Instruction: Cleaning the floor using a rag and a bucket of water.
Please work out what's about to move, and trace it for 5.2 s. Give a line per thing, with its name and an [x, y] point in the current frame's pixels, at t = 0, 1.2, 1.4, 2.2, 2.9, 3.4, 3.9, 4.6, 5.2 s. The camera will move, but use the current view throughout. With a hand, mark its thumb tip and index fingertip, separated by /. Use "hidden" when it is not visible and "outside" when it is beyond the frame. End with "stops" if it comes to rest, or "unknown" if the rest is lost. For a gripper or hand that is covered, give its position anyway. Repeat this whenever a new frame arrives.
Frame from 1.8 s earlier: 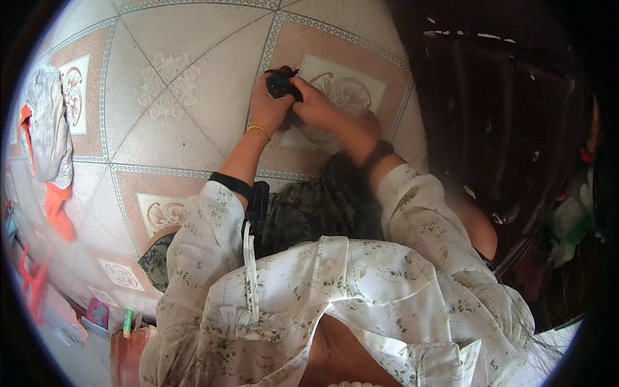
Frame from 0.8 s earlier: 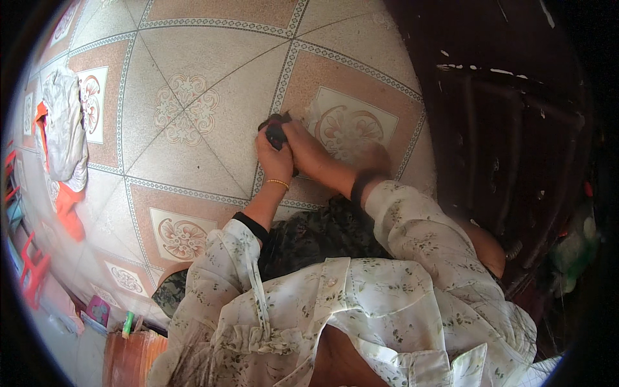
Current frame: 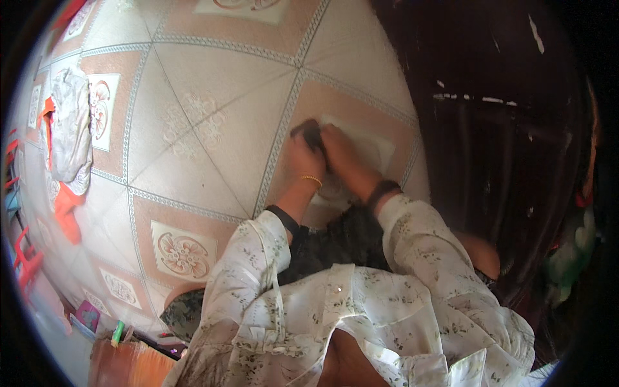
dark striped rag: [310, 134] [246, 146] [247, 172] outside hidden hidden hidden hidden [75, 353]
left hand: [313, 147]/[303, 132] [251, 151]/[235, 126] [243, 175]/[228, 145] outside unknown
right hand: [327, 142]/[323, 135] [270, 145]/[254, 126] [273, 173]/[250, 149] outside unknown

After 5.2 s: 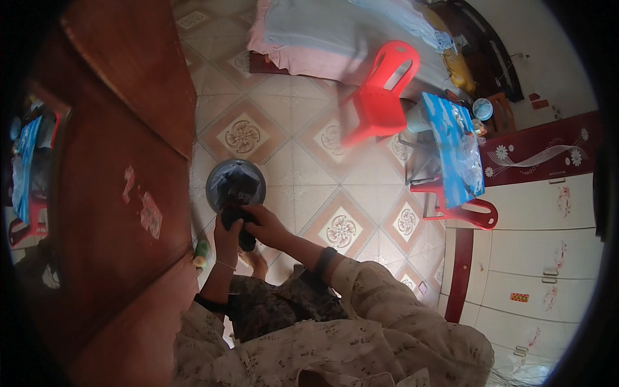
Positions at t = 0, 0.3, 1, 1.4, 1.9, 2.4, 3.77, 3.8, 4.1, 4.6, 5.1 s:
dark striped rag: [237, 219] [239, 185] [233, 187] [231, 188] [238, 186] [238, 194] [229, 174] [225, 172] [235, 173] [231, 174] [231, 175]
left hand: [238, 220]/[231, 208] [228, 190]/[226, 184] [228, 206]/[227, 202] [233, 204]/[234, 201] [239, 207]/[238, 204] [238, 217]/[231, 206] [224, 180]/[221, 166] [222, 181]/[220, 166] [224, 177]/[220, 157] [221, 187]/[220, 163] [222, 176]/[224, 166]
right hand: [251, 225]/[245, 209] [246, 186]/[244, 178] [249, 193]/[250, 187] [253, 193]/[251, 188] [254, 193]/[254, 190] [238, 200]/[235, 196] [244, 168]/[238, 160] [242, 169]/[236, 161] [243, 170]/[237, 163] [238, 176]/[233, 168] [237, 196]/[231, 154]

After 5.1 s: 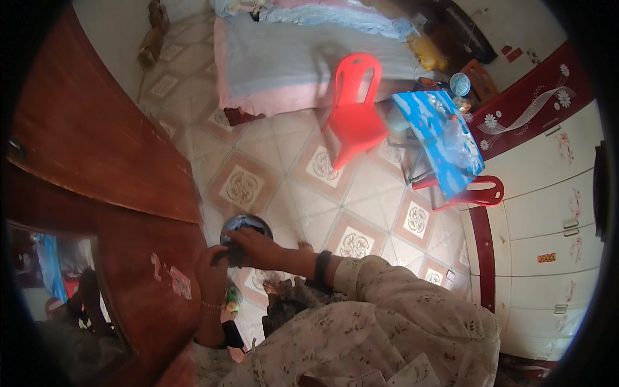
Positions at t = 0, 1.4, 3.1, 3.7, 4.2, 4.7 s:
dark striped rag: [230, 255] [237, 256] [224, 251] [237, 249] [269, 264] [382, 287]
left hand: [224, 260]/[222, 253] [222, 264]/[224, 253] [210, 248]/[217, 240] [221, 238]/[227, 232] [261, 254]/[268, 250] [386, 286]/[392, 278]
right hand: [241, 267]/[226, 238] [246, 263]/[237, 237] [233, 260]/[223, 242] [257, 267]/[256, 246] [312, 283]/[312, 273] [391, 294]/[387, 289]

